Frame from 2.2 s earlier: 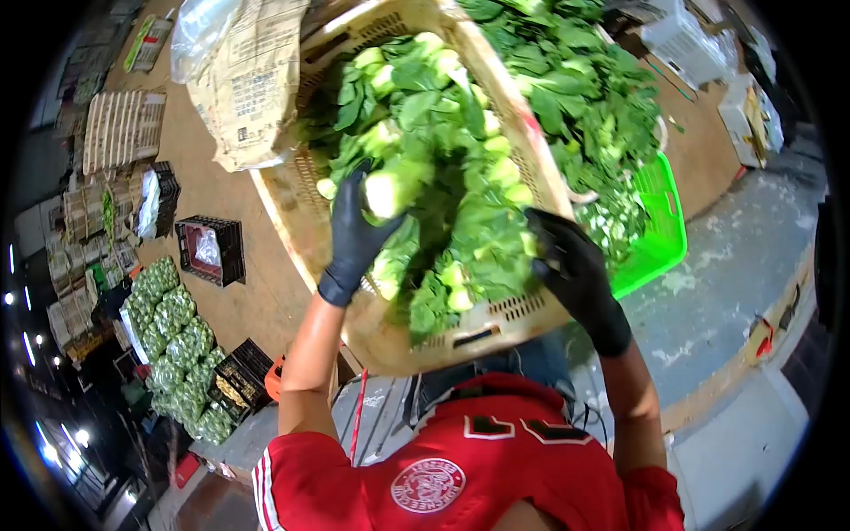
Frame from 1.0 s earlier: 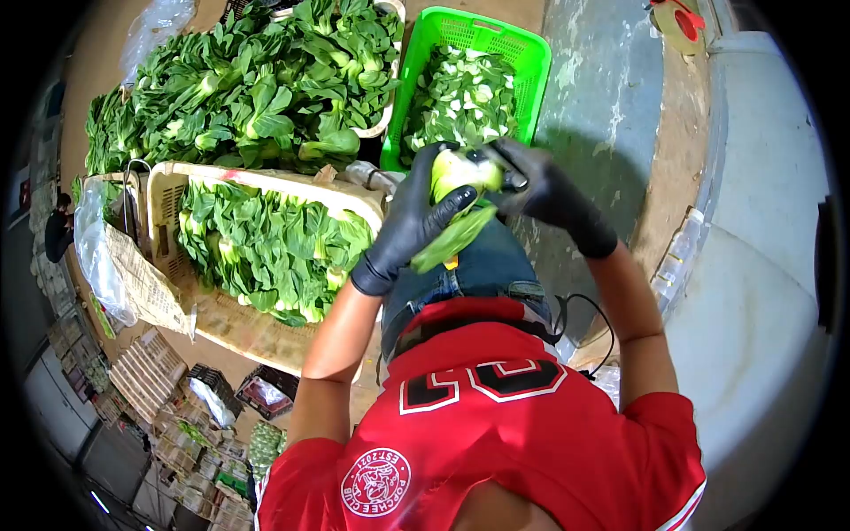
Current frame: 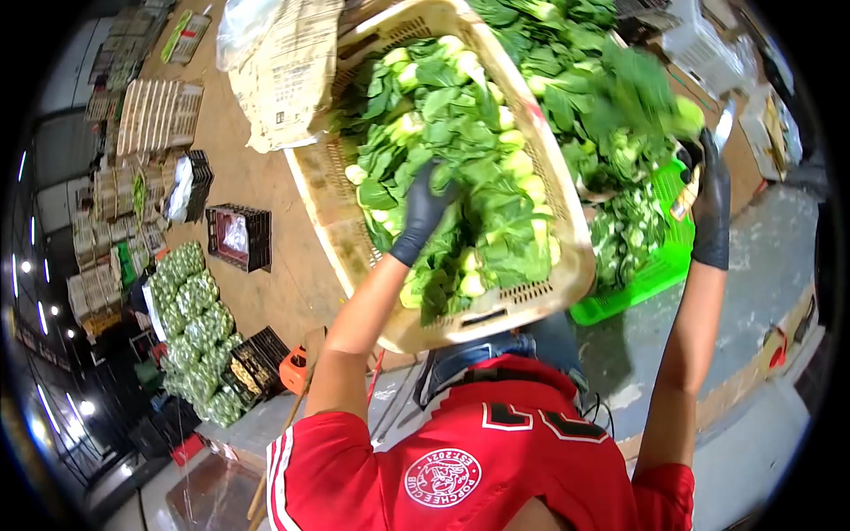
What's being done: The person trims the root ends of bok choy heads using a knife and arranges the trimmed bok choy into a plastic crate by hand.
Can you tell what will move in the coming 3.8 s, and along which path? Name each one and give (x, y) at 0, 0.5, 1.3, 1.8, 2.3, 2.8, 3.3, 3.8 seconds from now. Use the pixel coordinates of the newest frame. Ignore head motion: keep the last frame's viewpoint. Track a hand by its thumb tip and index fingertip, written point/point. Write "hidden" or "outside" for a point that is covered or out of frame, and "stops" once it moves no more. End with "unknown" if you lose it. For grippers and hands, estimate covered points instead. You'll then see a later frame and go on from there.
knife with wooden handle: (705, 159) (650, 243) (641, 269) (667, 354) (705, 346) (707, 294) (623, 120) (666, 264)
bok choy head: hidden hidden (593, 277) (670, 333) (684, 350) (673, 353) hidden hidden
left hand: (452, 182)/(440, 160) (343, 113)/(329, 98) (595, 323)/(583, 228) (659, 357)/(681, 308) (676, 373)/(700, 320) (643, 287)/(654, 250) (391, 63)/(389, 51) (402, 69)/(392, 54)
right hand: (704, 146)/(691, 140) (640, 234)/(639, 231) (598, 307)/(617, 255) (671, 358)/(680, 361) (683, 359)/(693, 341) (699, 319)/(684, 291) (611, 114)/(602, 113) (661, 252)/(654, 246)

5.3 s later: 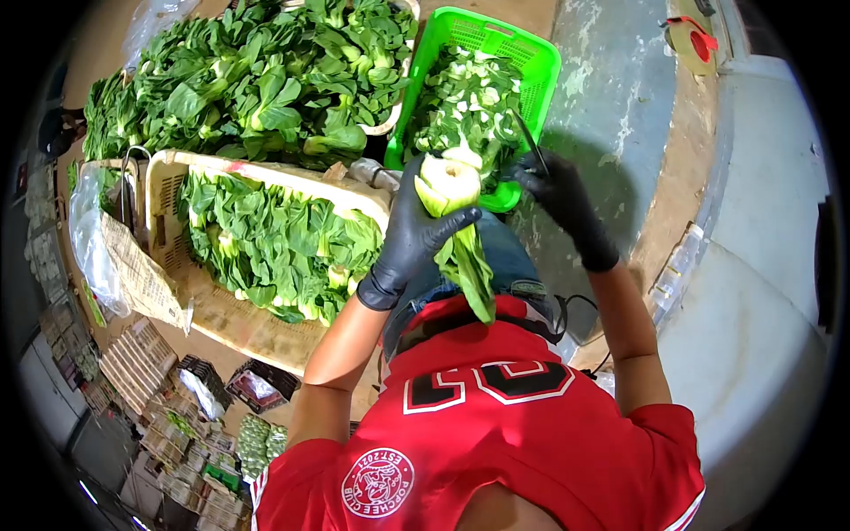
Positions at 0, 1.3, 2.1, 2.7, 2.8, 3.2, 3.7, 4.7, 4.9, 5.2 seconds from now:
knife with wooden handle: (533, 149) (525, 115) (499, 178) (481, 219) (465, 219) (456, 198) (443, 168) (509, 144) (487, 146) (454, 169)
bok choy head: (454, 210) (460, 182) (468, 164) hidden hidden hidden hidden hidden hidden hidden
bok choy head: hidden hidden hidden hidden (198, 217) (212, 258) (399, 212) hidden hidden hidden
left hand: (477, 211)/(439, 155) (466, 195)/(460, 142) (472, 173)/(444, 131) (196, 226)/(180, 223) (203, 223)/(187, 220) (226, 259)/(200, 246) (420, 229)/(384, 184) (192, 247)/(186, 243) (206, 246)/(197, 243) (220, 236)/(203, 236)
right hand: (509, 183)/(513, 164) (524, 146)/(536, 124) (539, 164)/(544, 160) (466, 215)/(467, 229) (450, 219)/(450, 234) (350, 255)/(359, 250) (461, 184)/(472, 182) (496, 153)/(497, 147) (477, 160)/(477, 147) (441, 177)/(440, 163)

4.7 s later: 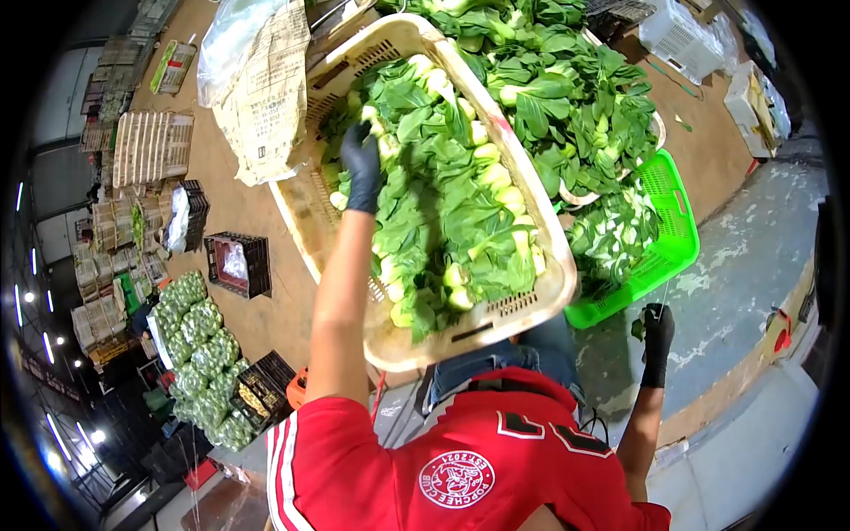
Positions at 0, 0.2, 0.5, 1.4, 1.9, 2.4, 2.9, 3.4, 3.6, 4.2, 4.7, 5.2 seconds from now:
knife with wooden handle: (660, 313) (653, 304) (632, 303) (584, 301) (656, 329) (688, 330) (681, 314) (673, 280) (673, 188) (609, 273) (591, 308) (660, 343)
bok choy head: hidden hidden (377, 133) (559, 271) (659, 338) (647, 349) (645, 343) (646, 312) (641, 130) hidden hidden hidden
bok choy head: hidden hidden hidden hidden hidden hidden hidden hidden hidden (381, 168) (570, 323) (647, 364)
left hand: (373, 129)/(365, 117) (365, 135)/(358, 123) (386, 141)/(365, 123) (566, 297)/(562, 248) (653, 355)/(670, 316) (676, 329)/(666, 327) (667, 319)/(655, 295) (569, 250)/(566, 240) (441, 180)/(431, 165) (380, 178)/(367, 148) (586, 321)/(584, 276) (650, 375)/(668, 331)
right hand: (650, 311)/(652, 307) (640, 306)/(645, 297) (620, 298)/(624, 288) (601, 308)/(612, 307) (645, 335)/(646, 337) (669, 349)/(680, 324) (664, 324)/(663, 310) (672, 281)/(659, 269) (687, 178)/(667, 165) (591, 277)/(583, 278) (605, 315)/(613, 314) (651, 349)/(650, 352)

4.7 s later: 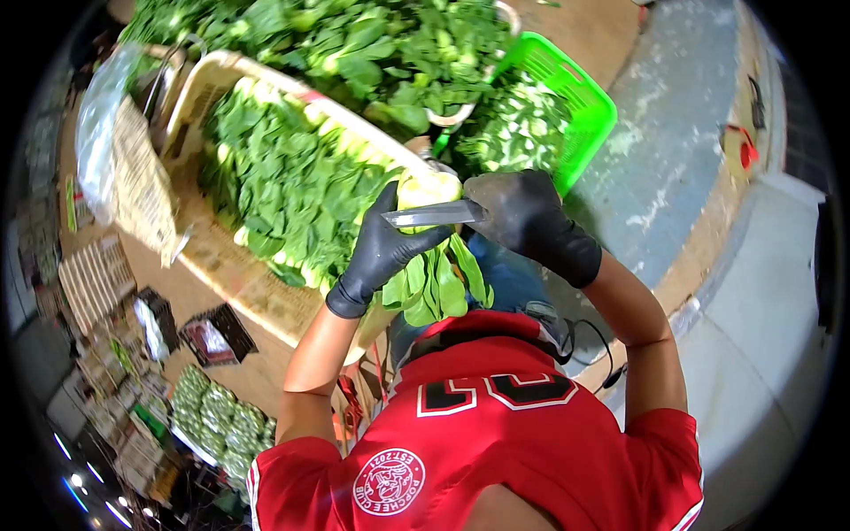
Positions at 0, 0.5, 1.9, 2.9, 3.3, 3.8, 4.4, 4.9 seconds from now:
knife with wooden handle: (449, 214) (599, 213) (479, 142) (547, 190) (598, 186) (586, 155) (540, 180) (507, 174)
bok choy head: (432, 242) (569, 242) hidden hidden hidden hidden hidden hidden
bok choy head: hidden hidden hidden (533, 213) (570, 233) (470, 191) hidden hidden
left hand: (445, 230)/(425, 187) (581, 252)/(578, 194) (230, 156)/(219, 149) (540, 237)/(534, 181) (584, 228)/(578, 190) (461, 133)/(484, 136) (212, 154)/(204, 150) (217, 162)/(193, 154)
right hand: (469, 213)/(481, 207) (590, 223)/(593, 226) (461, 134)/(463, 142) (562, 206)/(569, 208) (585, 221)/(591, 183) (575, 163)/(579, 154) (527, 183)/(532, 193) (492, 181)/(495, 189)

